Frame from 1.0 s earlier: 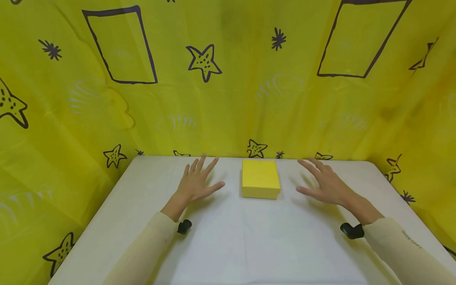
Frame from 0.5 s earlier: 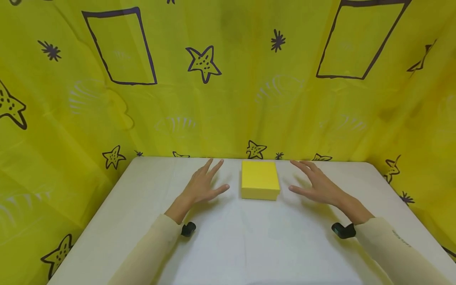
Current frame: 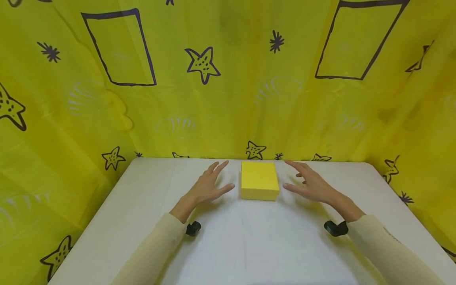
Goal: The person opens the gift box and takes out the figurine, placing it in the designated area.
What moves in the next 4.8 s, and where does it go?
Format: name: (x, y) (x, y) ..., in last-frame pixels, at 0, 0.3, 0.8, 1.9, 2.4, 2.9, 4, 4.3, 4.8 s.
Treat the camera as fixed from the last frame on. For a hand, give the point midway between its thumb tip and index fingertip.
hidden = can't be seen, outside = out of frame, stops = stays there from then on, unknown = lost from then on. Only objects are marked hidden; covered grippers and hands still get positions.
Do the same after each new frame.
yellow gift box lid: (259, 177) (259, 177) (259, 177) (259, 176) (260, 177) (259, 176) (261, 169) (261, 166) (261, 163)
left hand: (234, 173) (238, 173) (241, 172) (247, 175) (247, 175) (247, 175) (248, 168) (248, 165) (247, 163)
right hand: (288, 173) (285, 172) (280, 171) (279, 175) (279, 176) (279, 175) (282, 167) (282, 164) (283, 162)

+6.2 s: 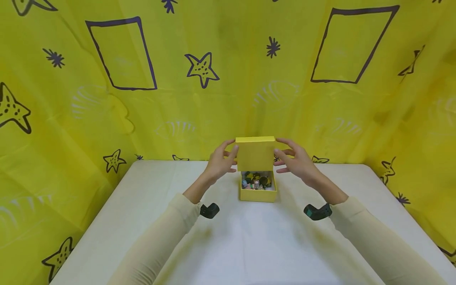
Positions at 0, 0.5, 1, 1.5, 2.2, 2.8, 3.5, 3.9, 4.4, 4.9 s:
yellow gift box lid: (255, 154) (257, 154) (257, 154) (258, 153) (256, 160) (253, 166) (244, 168) (232, 169) (215, 171) (204, 172)
left hand: (241, 143) (243, 145) (243, 147) (243, 151) (239, 164) (236, 167) (227, 171) (216, 172) (199, 174) (188, 176)
right hand: (279, 145) (279, 146) (279, 148) (280, 149) (280, 162) (277, 168) (265, 171) (253, 171) (236, 171) (225, 173)

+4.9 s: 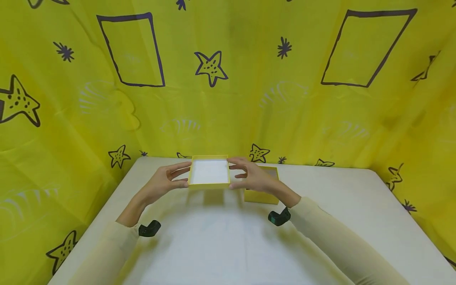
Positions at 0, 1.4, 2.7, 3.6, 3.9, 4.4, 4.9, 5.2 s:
yellow gift box lid: (209, 172) (187, 184) (189, 188) stops
left hand: (193, 175) (172, 185) (174, 189) (174, 190) (174, 191) (172, 182) (173, 178) (175, 176)
right hand: (231, 173) (206, 186) (207, 190) (207, 190) (207, 190) (206, 186) (206, 181) (209, 178)

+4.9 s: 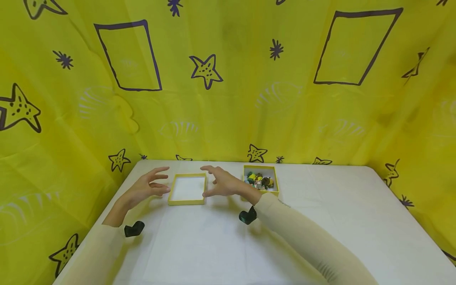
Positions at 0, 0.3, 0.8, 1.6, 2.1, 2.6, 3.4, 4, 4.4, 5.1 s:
left hand: (171, 180) (173, 178) (184, 177) (205, 175) (223, 175) (235, 175) (248, 178) stops
right hand: (204, 182) (207, 178) (216, 175) (244, 172) (259, 171) (265, 172) (263, 178) (261, 183) (261, 187) (262, 188)

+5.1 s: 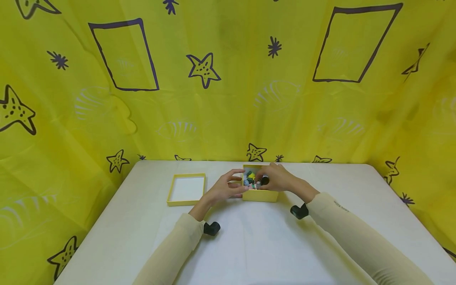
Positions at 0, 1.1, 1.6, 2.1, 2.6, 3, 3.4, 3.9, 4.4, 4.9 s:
small gray and white figurine: (258, 184) (259, 180) (261, 170) (264, 168) (270, 168) (276, 167) (282, 169) (289, 171) (296, 174) (298, 178)
right hand: (261, 188) (262, 180) (264, 172) (267, 170) (274, 169) (279, 168) (285, 170) (292, 173) (299, 176) (302, 179)

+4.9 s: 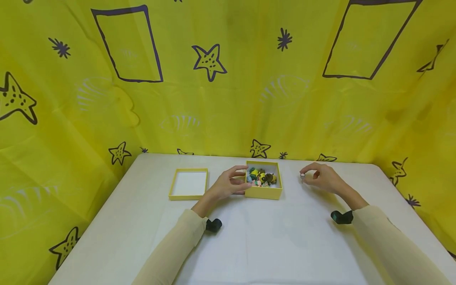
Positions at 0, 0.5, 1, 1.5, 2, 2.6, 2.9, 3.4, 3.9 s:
right hand: (307, 178) (307, 179) (307, 180) (308, 179) (309, 180) (308, 177) (304, 174) (297, 169) (290, 167)

